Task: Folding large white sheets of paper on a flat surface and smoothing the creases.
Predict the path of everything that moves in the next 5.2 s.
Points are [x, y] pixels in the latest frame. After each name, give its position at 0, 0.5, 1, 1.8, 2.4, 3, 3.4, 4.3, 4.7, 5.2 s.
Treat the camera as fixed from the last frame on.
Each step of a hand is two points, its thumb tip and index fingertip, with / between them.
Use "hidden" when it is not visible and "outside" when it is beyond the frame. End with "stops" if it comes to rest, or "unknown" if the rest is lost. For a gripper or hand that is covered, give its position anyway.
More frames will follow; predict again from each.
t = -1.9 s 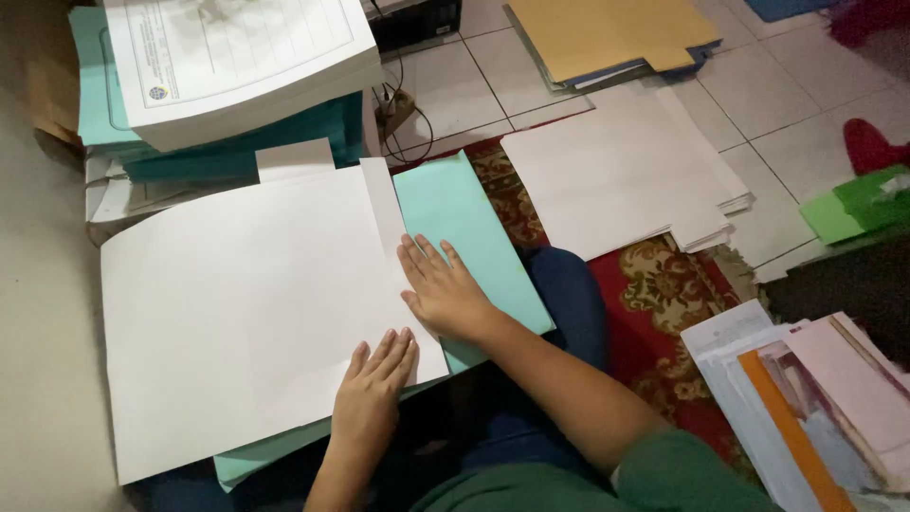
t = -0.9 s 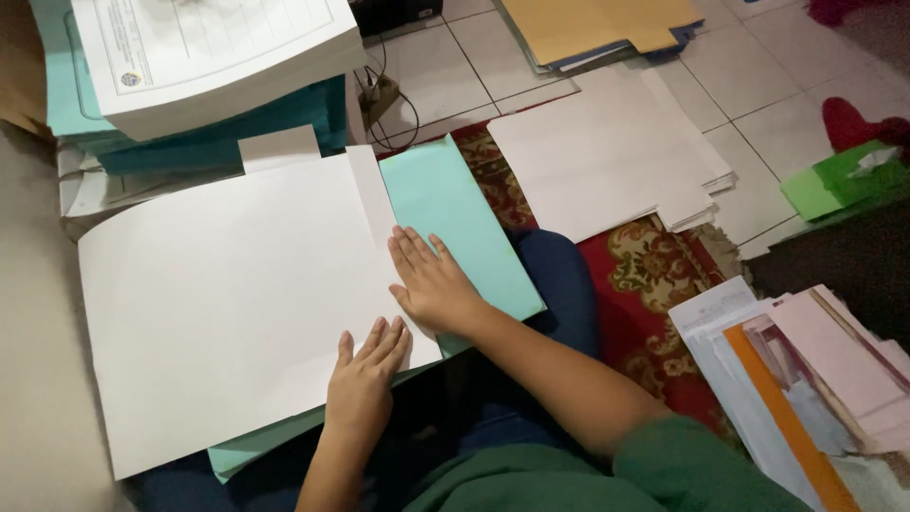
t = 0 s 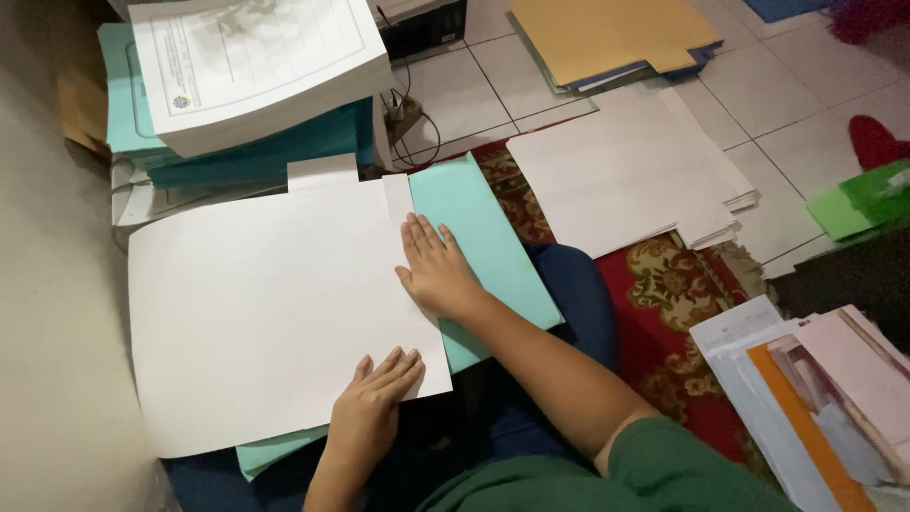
white folder sheet with printed cover: [284, 313] [283, 310] [284, 308] [284, 310] [286, 306] [286, 305] [375, 309] [351, 301] stops
left hand: [386, 391]/[422, 363] [411, 376]/[422, 356] [409, 374]/[421, 357] [397, 394]/[419, 379] [400, 388]/[421, 355] [367, 398]/[406, 356] outside/[322, 463] [248, 327]/[208, 309] [302, 289]/[270, 269] [301, 291]/[272, 268]
right hand: [397, 268]/[403, 225] [396, 255]/[402, 214] [402, 277]/[408, 232] [398, 235]/[412, 194] [396, 226]/[408, 184] [420, 255]/[426, 219] [512, 222]/[502, 190] [440, 247]/[450, 216] [365, 328]/[348, 290] [404, 261]/[418, 218]

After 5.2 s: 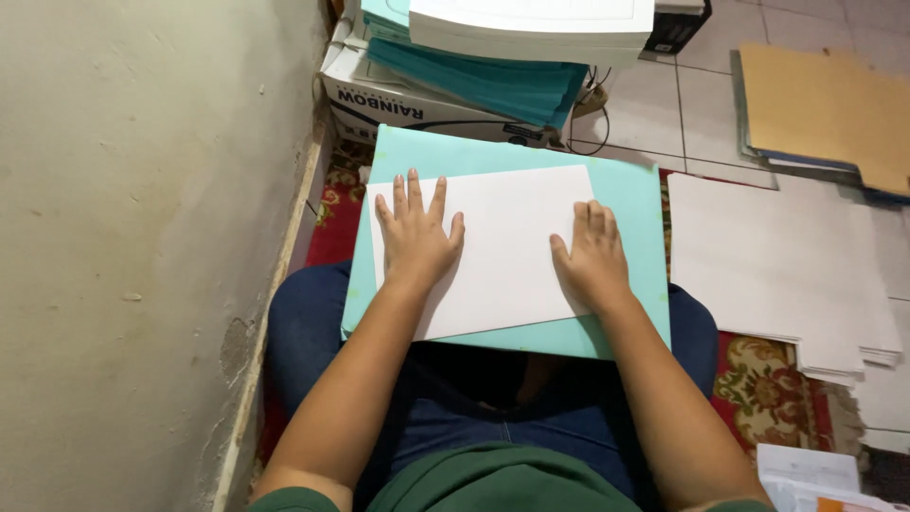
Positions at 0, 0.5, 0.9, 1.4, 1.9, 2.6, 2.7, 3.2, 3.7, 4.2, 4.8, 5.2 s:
white folder sheet with printed cover: [492, 250] [492, 250] [493, 252] [495, 249] [491, 253] [489, 251] [491, 264] [495, 275] [494, 279] [494, 280] [494, 253] [492, 245]
left hand: [459, 215]/[442, 183] [452, 213]/[447, 184] [456, 214]/[443, 184] [464, 212]/[444, 181] [480, 217]/[468, 185] [433, 247]/[400, 209] [439, 296]/[405, 255] [468, 249]/[426, 211] [455, 199]/[439, 169] [476, 242]/[467, 205] [467, 316]/[470, 277] [471, 283]/[473, 246]
right hand: [551, 239]/[580, 207] [461, 231]/[471, 192] [555, 241]/[577, 209] [559, 206]/[580, 172] [560, 227]/[583, 189] [567, 224]/[586, 191] [581, 260]/[601, 229] [550, 247]/[584, 217] [509, 210]/[530, 180] [498, 224]/[516, 186] [561, 295]/[575, 257] [471, 293]/[476, 250]

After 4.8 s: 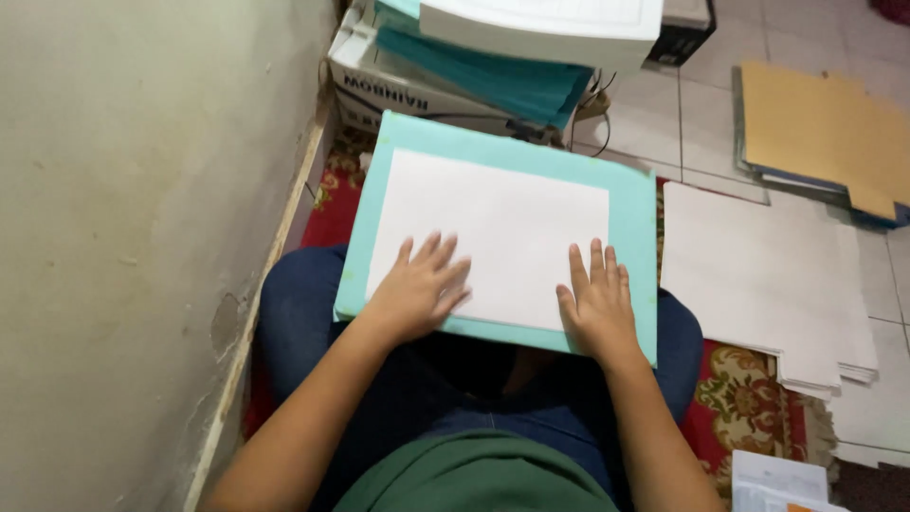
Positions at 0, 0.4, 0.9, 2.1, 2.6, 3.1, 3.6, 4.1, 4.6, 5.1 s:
white folder sheet with printed cover: [493, 242] [492, 234] [493, 233] [504, 213] [503, 228] [493, 243] [485, 243] [495, 247] [492, 250] [485, 252]
left hand: [463, 301]/[468, 264] [468, 270]/[473, 234] [457, 236]/[442, 197] [457, 164]/[438, 132] [463, 164]/[440, 134] [480, 170]/[478, 142] [421, 187]/[409, 156] [486, 278]/[477, 238] [473, 202]/[465, 171] [407, 196]/[384, 165]
right hand: [556, 288]/[572, 252] [468, 280]/[475, 238] [491, 279]/[519, 237] [553, 192]/[586, 162] [544, 214]/[557, 175] [482, 200]/[492, 161] [550, 199]/[571, 168] [502, 291]/[518, 252] [473, 213]/[483, 177] [567, 225]/[595, 199]

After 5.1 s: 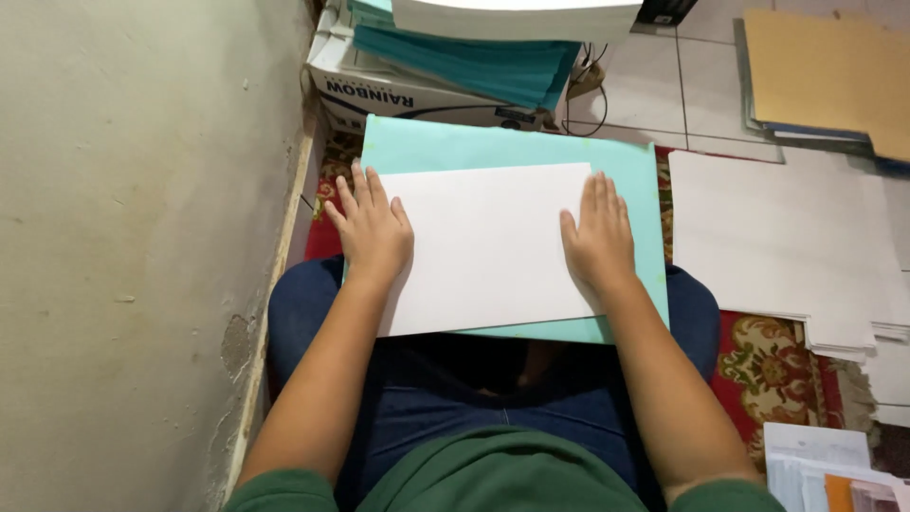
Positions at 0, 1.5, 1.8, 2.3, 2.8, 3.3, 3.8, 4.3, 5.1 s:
white folder sheet with printed cover: [481, 249] [493, 245] [483, 251] [360, 148] [442, 249] [551, 142] outside outside outside
left hand: [396, 201]/[369, 172] [431, 341]/[451, 287] [417, 342]/[440, 288] [355, 304]/[367, 328] [470, 326]/[484, 330] [390, 210]/[385, 205] outside [433, 4]/outside [417, 2]/outside
right hand: [561, 213]/[589, 182] [671, 250]/[648, 228] [613, 271]/[606, 255] [604, 264]/[578, 251] [578, 283]/[539, 267] [670, 220]/[671, 176] outside [611, 7]/outside [625, 4]/outside

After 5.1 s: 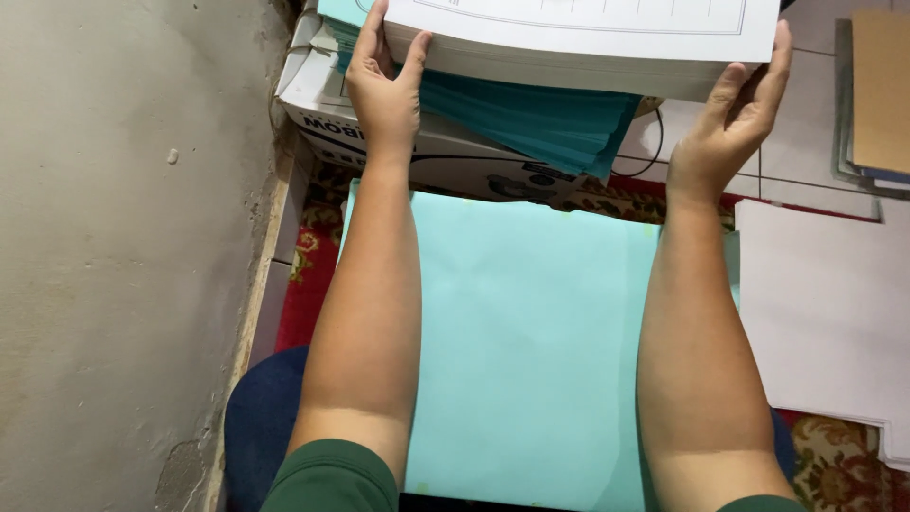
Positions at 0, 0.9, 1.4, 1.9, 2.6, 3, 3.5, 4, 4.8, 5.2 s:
white folder sheet with printed cover: [583, 20] [573, 91] stops
large white sheet with tabs: [832, 313] [832, 313] [832, 313] [832, 313] [860, 346] [859, 350] [860, 354] [860, 357] [877, 368] [890, 393]
left hand: [424, 37]/outside [763, 310]/[784, 305] [779, 321]/[783, 321] [787, 312]/[794, 317] [786, 312]/[793, 316] [786, 313]/[793, 317] [789, 316]/[796, 319] [789, 316]/[798, 322] [785, 314]/[793, 320] [860, 300]/[825, 286]
right hand: [743, 72]/[790, 33] [806, 360]/[805, 344] [743, 394]/[753, 383] [724, 384]/[746, 373] [725, 342]/[742, 338] [719, 343]/[739, 332] [752, 335]/[760, 335] [729, 393]/[752, 370] [799, 383]/[789, 379] [838, 486]/[832, 450]

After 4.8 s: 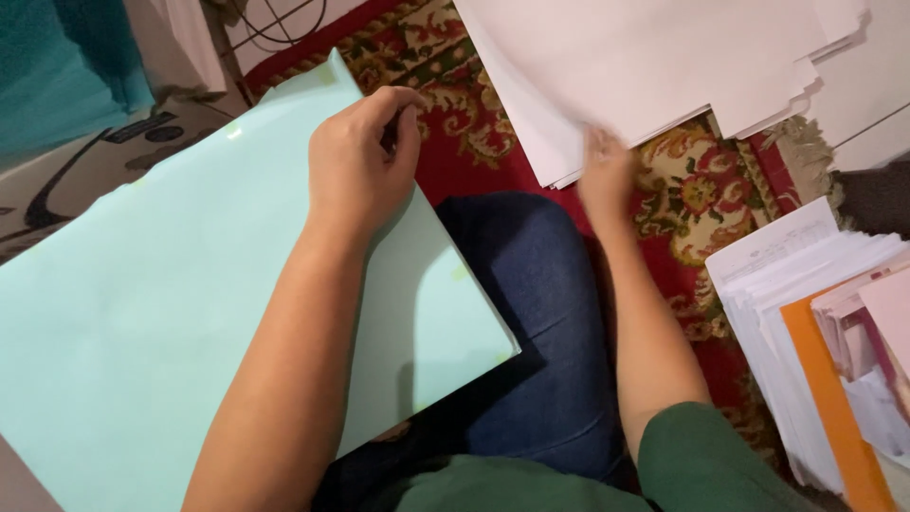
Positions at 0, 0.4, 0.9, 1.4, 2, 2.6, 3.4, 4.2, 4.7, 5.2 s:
large white sheet with tabs: [668, 50] [541, 148] outside outside [103, 422] [62, 451] [91, 421] [83, 437] [75, 444] [71, 449]
left hand: [404, 114]/[421, 112] [317, 80]/[399, 51] outside outside outside [202, 441]/[170, 399] [187, 437]/[167, 389] [188, 437]/[162, 385] [184, 437]/[156, 391] [184, 435]/[155, 392]
right hand: [587, 131]/[582, 131] [473, 297]/[459, 259] outside [368, 444]/[298, 435] [283, 450]/[282, 435] [202, 470]/[176, 448] [224, 428]/[202, 364] [214, 452]/[174, 395] [212, 465]/[170, 413] [211, 470]/[179, 411]

